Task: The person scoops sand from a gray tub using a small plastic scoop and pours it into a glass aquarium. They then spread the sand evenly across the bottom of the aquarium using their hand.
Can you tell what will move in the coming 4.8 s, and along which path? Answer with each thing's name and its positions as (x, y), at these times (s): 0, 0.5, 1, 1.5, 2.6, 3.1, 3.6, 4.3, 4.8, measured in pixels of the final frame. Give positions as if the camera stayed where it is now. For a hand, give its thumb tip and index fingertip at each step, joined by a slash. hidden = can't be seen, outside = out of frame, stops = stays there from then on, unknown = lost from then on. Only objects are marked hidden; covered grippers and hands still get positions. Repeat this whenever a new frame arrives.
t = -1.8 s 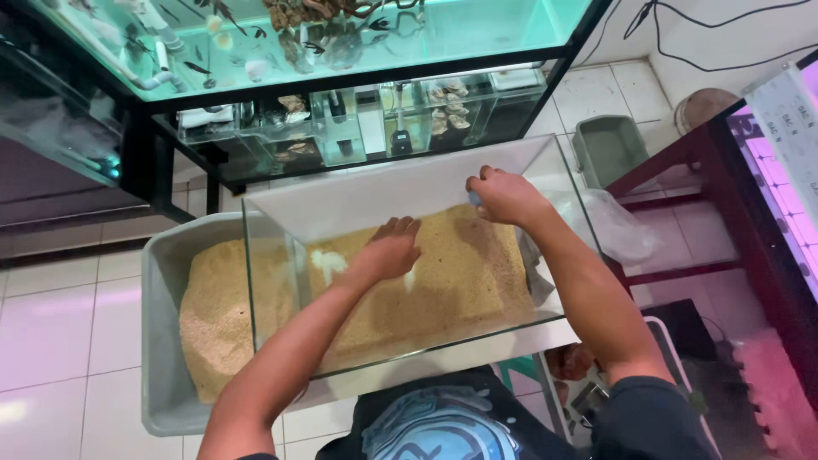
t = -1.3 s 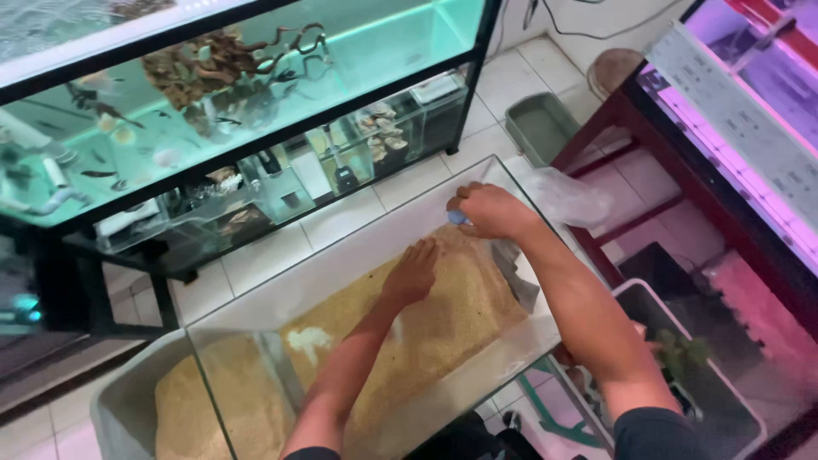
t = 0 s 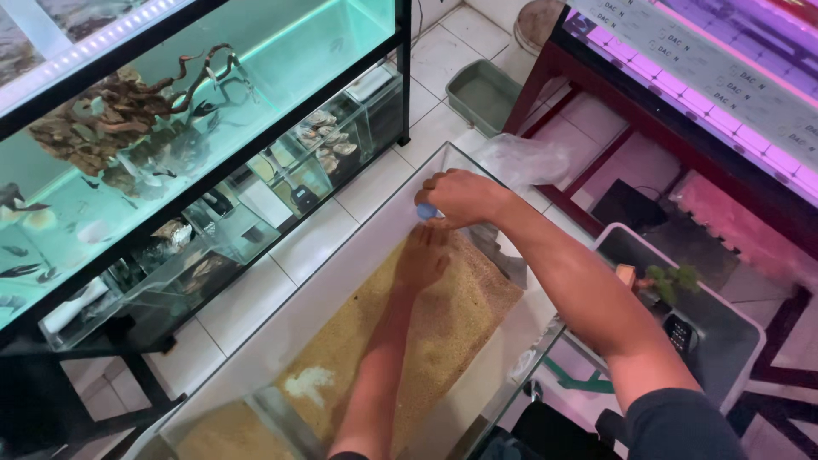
small clear plastic scoop with blue handle: (426, 212) (422, 213) (424, 213) (424, 215) (452, 230) (453, 226) (453, 231) (449, 224) (446, 226)
left hand: (449, 257)/(442, 229) (455, 307)/(456, 297) (475, 263)/(468, 250) (481, 345)/(473, 346) (484, 329)/(477, 324) (510, 295)/(514, 286) (478, 357)/(472, 339) (445, 243)/(443, 230) (388, 310)/(382, 295)
right hand: (427, 228)/(427, 203) (427, 227)/(426, 205) (429, 227)/(424, 205) (430, 228)/(425, 208) (447, 243)/(448, 217) (448, 240)/(451, 215) (448, 245)/(453, 226) (444, 238)/(449, 213) (440, 237)/(443, 213)

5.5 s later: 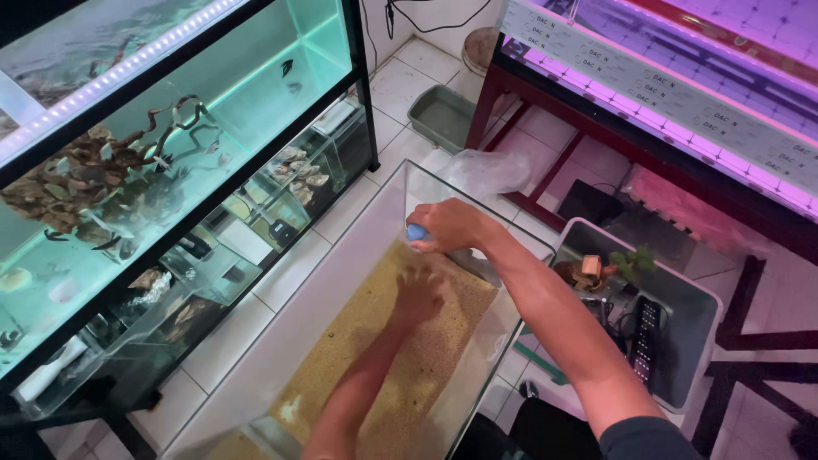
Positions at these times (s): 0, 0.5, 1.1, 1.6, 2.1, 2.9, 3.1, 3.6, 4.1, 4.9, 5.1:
left hand: (440, 299)/(441, 277) (406, 364)/(408, 349) (400, 297)/(403, 290) (372, 342)/(370, 331) (431, 261)/(424, 254) (475, 323)/(480, 315) (457, 359)/(463, 343) (456, 334)/(457, 332) (447, 306)/(451, 292) (414, 305)/(412, 296) (423, 280)/(429, 268)

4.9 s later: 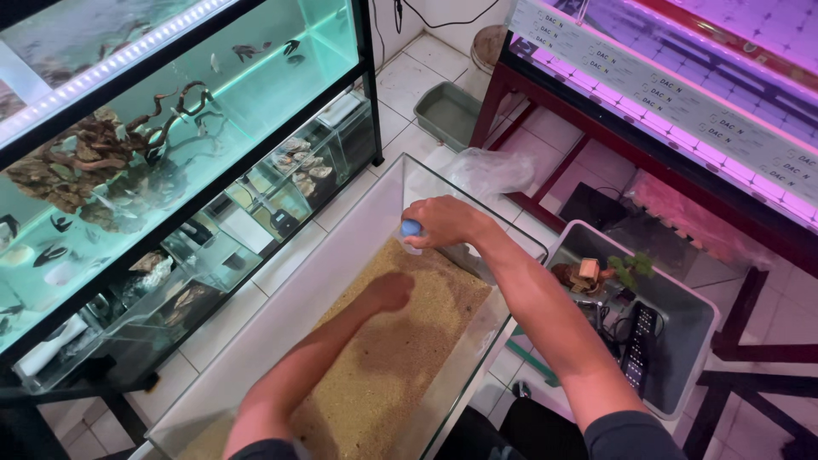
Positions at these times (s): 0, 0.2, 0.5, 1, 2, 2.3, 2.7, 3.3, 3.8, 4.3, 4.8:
left hand: (414, 299)/(412, 290) (423, 275)/(430, 263) (393, 306)/(403, 295) (407, 323)/(405, 308) (482, 304)/(487, 299) (435, 365)/(443, 356) (428, 364)/(429, 360) (474, 313)/(474, 309) (423, 374)/(402, 371) (403, 359)/(429, 355) (452, 302)/(449, 297)

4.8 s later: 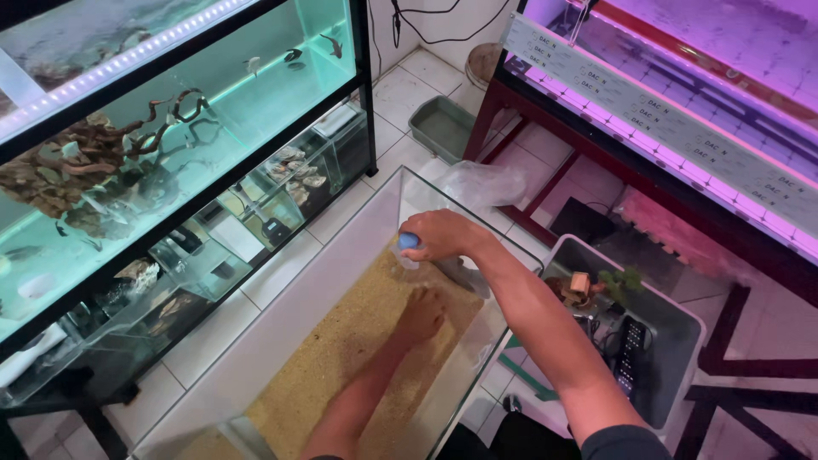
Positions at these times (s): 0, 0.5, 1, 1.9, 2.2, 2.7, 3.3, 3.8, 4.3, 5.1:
left hand: (449, 314)/(445, 309) (416, 317)/(420, 303) (422, 265)/(419, 247) (422, 256)/(415, 242) (423, 247)/(416, 237) (455, 293)/(455, 280) (471, 294)/(475, 291) (485, 307)/(489, 302) (446, 346)/(448, 340) (401, 276)/(396, 268)

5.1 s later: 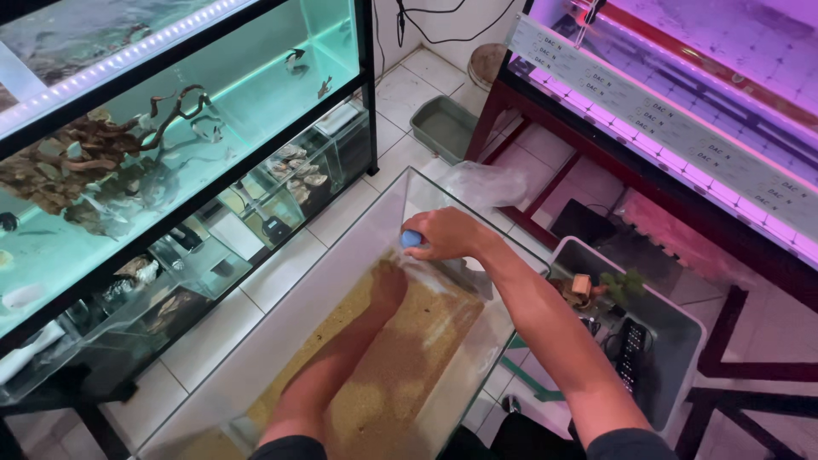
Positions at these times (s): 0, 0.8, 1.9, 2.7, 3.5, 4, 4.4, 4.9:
small clear plastic scoop with blue handle: (409, 240) (409, 239) (406, 242) (406, 274) (379, 349) (364, 393) (351, 408) (316, 395)
left hand: (402, 278)/(396, 270) (423, 292)/(428, 281) (448, 347)/(453, 344) (387, 352)/(392, 339) (308, 399)/(298, 394) (301, 412)/(303, 394) (286, 406)/(292, 384) (216, 443)/(237, 406)
right hand: (405, 254)/(405, 232) (405, 252)/(405, 230) (403, 252)/(403, 233) (413, 288)/(395, 272) (355, 378)/(342, 364) (366, 400)/(373, 390) (351, 391)/(358, 389) (330, 363)/(319, 382)

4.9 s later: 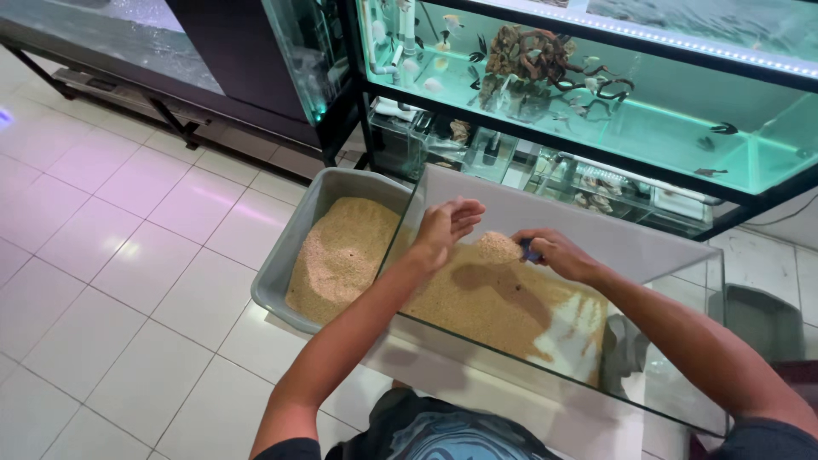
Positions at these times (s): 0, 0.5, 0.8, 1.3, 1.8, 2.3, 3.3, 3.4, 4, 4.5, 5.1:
small clear plastic scoop with blue handle: (504, 248) (428, 186) (370, 187) (332, 229) (334, 196) (456, 190) (519, 278) (517, 290) (504, 296) (517, 265) (498, 191)
left hand: (461, 197)/(479, 202) (382, 169)/(401, 164) (319, 185)/(332, 176) (299, 222)/(302, 218) (306, 203)/(303, 191) (435, 165)/(440, 154) (505, 251)/(509, 248) (504, 251)/(508, 248) (508, 239)/(501, 245) (524, 203)/(524, 229) (457, 160)/(484, 169)
right hand: (532, 246)/(512, 247) (456, 183)/(435, 184) (392, 175)/(379, 181) (352, 228)/(347, 214) (358, 203)/(340, 188) (477, 201)/(462, 184) (526, 295)/(529, 280) (518, 302)/(519, 288) (513, 297)/(520, 305) (536, 263)/(535, 271) (519, 189)/(510, 201)

